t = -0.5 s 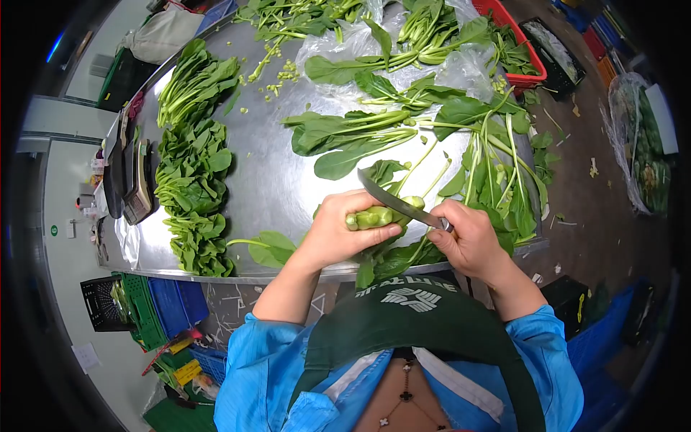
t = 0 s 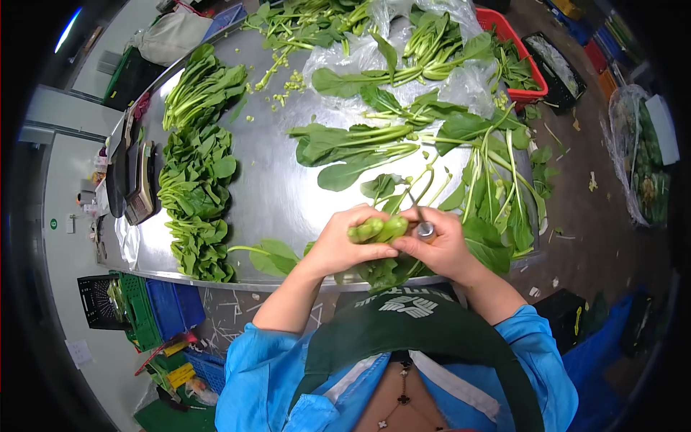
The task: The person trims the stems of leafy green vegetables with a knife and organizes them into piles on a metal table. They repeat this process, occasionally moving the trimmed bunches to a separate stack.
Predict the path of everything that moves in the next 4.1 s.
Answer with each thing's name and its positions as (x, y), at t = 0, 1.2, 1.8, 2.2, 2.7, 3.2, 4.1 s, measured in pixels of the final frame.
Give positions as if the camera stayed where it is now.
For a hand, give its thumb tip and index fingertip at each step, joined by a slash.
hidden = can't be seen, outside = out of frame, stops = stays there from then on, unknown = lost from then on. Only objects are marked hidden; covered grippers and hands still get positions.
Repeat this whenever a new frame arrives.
curved knife with metal handle: (420, 219) (390, 215) (492, 171) (406, 126) (413, 149) (407, 213) (571, 167)
bunch of leafy green stalks: (378, 235) (364, 243) (327, 221) (326, 243) (295, 236) (380, 250) (325, 258)
thick leafy green stalk: (348, 141) (393, 212) (413, 217) (350, 237) hidden hidden hidden
slender leafy green stalk: (365, 164) (365, 164) (365, 164) (365, 164) (360, 161) (404, 238) hidden
left hand: (393, 256)/(387, 228) (379, 269)/(375, 240) (349, 233)/(343, 213) (340, 254)/(345, 223) (314, 242)/(311, 209) (389, 270)/(396, 232) (352, 278)/(353, 243)
right hand: (395, 244)/(397, 221) (409, 236)/(423, 223) (460, 206)/(465, 188) (389, 177)/(390, 163) (406, 162)/(411, 151) (425, 240)/(433, 226) (539, 177)/(548, 168)

